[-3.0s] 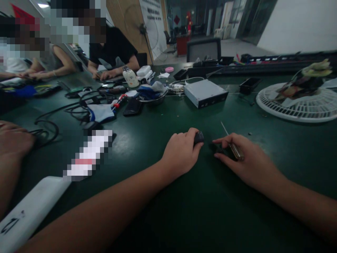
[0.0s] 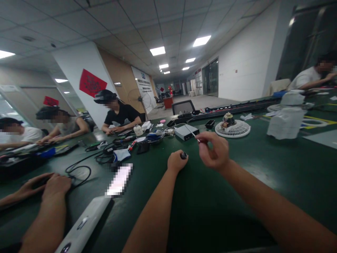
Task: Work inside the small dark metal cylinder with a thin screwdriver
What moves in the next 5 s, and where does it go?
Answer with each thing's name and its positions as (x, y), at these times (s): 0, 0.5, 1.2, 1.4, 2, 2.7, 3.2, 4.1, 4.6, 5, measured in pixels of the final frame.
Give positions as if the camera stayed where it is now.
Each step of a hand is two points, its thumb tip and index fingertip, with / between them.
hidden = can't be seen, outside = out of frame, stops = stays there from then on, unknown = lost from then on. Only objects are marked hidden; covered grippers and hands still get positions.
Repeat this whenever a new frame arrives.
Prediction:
thin screwdriver with amber handle: (200, 141) (201, 150) (202, 154) (202, 153) (202, 154) (202, 154) (202, 155) (201, 154) (201, 154) (205, 151)
small round metal insert: (183, 154) (184, 156) (187, 157) (187, 158) (188, 158) (188, 158) (188, 158) (189, 158) (189, 157) hidden

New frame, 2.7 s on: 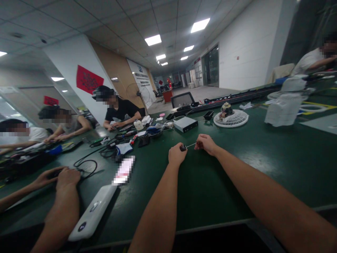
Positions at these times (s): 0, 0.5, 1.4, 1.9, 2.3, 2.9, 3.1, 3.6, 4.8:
thin screwdriver with amber handle: (197, 143) (197, 144) (197, 143) (196, 143) (200, 141) (200, 139) (198, 139) stops
left hand: (186, 149)/(185, 148) (186, 149)/(184, 147) (187, 150)/(185, 148) (186, 150)/(183, 146) (184, 147)/(183, 141) (187, 149)/(185, 142) (187, 147)/(183, 141) (187, 145)/(182, 142) (190, 150)/(186, 145)
right hand: (196, 141)/(199, 141) (195, 143)/(197, 142) (195, 142)/(197, 142) (194, 142)/(197, 142) (198, 139)/(200, 138) (201, 142)/(197, 143) (198, 144)/(195, 143) (190, 145)/(193, 140) (190, 145)/(195, 140)

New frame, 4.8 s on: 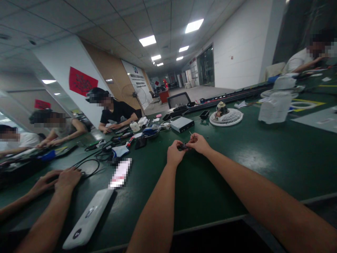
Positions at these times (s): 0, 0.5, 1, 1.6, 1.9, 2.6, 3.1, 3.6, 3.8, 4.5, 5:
left hand: (187, 150)/(183, 145) (186, 149)/(183, 144) (186, 149)/(183, 145) (186, 150)/(184, 146) (185, 150)/(184, 146) (187, 149)/(184, 145) (186, 149)/(184, 145) (180, 147)/(178, 144) stops
right hand: (186, 145)/(191, 140) (186, 145)/(191, 140) (185, 147)/(188, 142) (188, 146)/(189, 142) (187, 145)/(188, 142) (185, 145)/(190, 141) (185, 146)/(190, 142) (191, 132)/(187, 137) (191, 131)/(190, 139) (188, 137)/(189, 142) (189, 136)/(189, 142)

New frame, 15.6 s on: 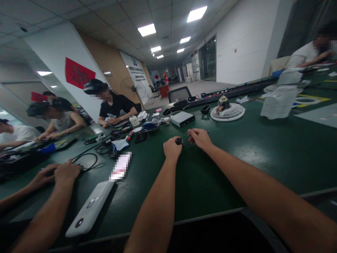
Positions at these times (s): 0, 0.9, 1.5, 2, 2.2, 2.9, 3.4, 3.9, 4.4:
right hand: (188, 131)/(189, 137) (187, 139)/(190, 133) (186, 141)/(189, 136) (191, 127)/(188, 131) stops

